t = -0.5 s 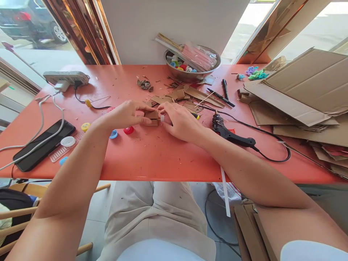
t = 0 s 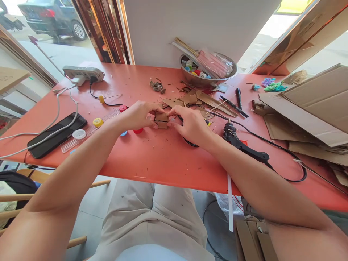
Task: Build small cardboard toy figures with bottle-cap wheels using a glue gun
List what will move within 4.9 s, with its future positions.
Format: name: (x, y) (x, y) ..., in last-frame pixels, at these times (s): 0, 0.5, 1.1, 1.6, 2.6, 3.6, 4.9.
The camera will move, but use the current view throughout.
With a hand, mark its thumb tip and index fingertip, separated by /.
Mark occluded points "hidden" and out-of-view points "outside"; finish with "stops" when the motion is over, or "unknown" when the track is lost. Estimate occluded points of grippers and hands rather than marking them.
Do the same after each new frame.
black hot glue gun: (237, 142) (237, 142) (237, 142) (237, 142) hidden (193, 112) (194, 115)
left hand: (155, 125)/(165, 116) (155, 124)/(163, 109) (156, 125)/(156, 117) (162, 119)/(154, 119) (163, 123)/(159, 114) (163, 113)/(159, 109) (162, 113)/(159, 109)

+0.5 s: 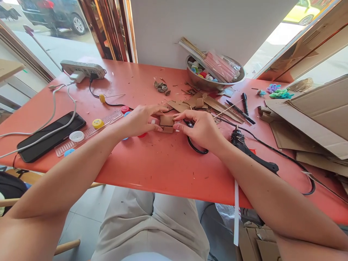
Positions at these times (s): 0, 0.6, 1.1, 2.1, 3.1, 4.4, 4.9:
black hot glue gun: (245, 148) (245, 148) (245, 148) hidden (206, 119) (208, 123) (209, 125)
left hand: (158, 127)/(167, 112) (160, 128)/(160, 119) (167, 123)/(158, 122) (166, 126)/(162, 116) (167, 116)/(163, 111) stops

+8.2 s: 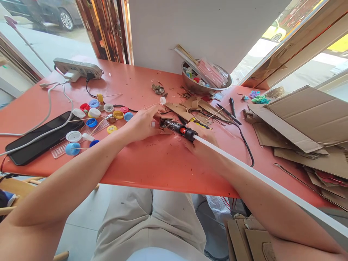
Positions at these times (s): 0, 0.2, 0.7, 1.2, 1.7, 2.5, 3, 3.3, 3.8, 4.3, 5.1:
black hot glue gun: (182, 130) (180, 131) (190, 142) (230, 151) (224, 163) stops
left hand: (166, 130)/(166, 113) (160, 128)/(165, 113) (164, 131)/(165, 114) (160, 132)/(163, 112) (152, 129)/(155, 117) (156, 129)/(158, 121) (157, 129)/(159, 122) (157, 128)/(160, 121) (156, 126)/(161, 122) (155, 124)/(162, 123) (153, 124)/(161, 122)
right hand: (169, 133)/(181, 136) (169, 134)/(180, 135) (181, 141)/(184, 140) (228, 156)/(226, 148) (179, 124)/(171, 117) (168, 118)/(159, 119) (169, 118)/(163, 124) (168, 116)/(169, 129) (167, 121)/(155, 118) (166, 126)/(157, 124) (162, 129)/(159, 130)

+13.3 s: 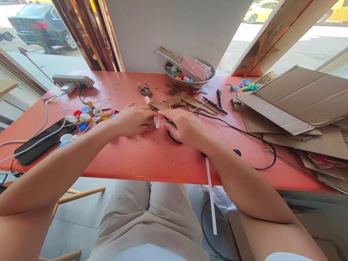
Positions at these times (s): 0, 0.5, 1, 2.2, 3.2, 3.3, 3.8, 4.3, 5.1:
small cardboard box toy with white cap wheels: (149, 123) (151, 112) (152, 124) stops
black hot glue gun: (219, 149) (219, 149) (219, 149) (219, 149) (210, 144) (210, 144) (203, 126) (177, 115) (177, 116)
left hand: (148, 127)/(158, 118) (153, 113)/(151, 106) (151, 131)/(154, 120) (150, 132)/(157, 106) (149, 132)/(155, 118) stops
right hand: (164, 123)/(153, 113) (155, 121)/(156, 115) (155, 131)/(151, 125) (155, 112)/(156, 120) (221, 149)/(207, 138) (223, 156)/(208, 145) (195, 135)/(196, 132) (171, 119)/(184, 133) (171, 119)/(186, 135)

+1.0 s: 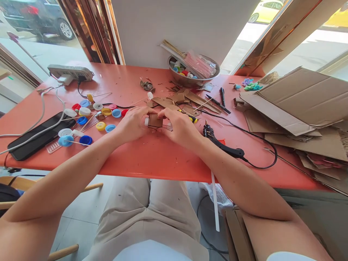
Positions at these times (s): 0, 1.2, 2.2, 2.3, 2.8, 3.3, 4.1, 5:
black hot glue gun: (217, 142) (217, 142) (213, 143) (214, 143) (210, 124) (185, 112) stops
left hand: (154, 128)/(157, 117) (152, 129)/(160, 103) (151, 129)/(158, 115) stops
right hand: (158, 128)/(154, 122) (159, 109)/(160, 117) (223, 148)/(209, 136) (225, 155)/(210, 143) (200, 133)/(200, 130) (177, 116)/(188, 131) (177, 116)/(190, 133) (176, 117)/(192, 135)

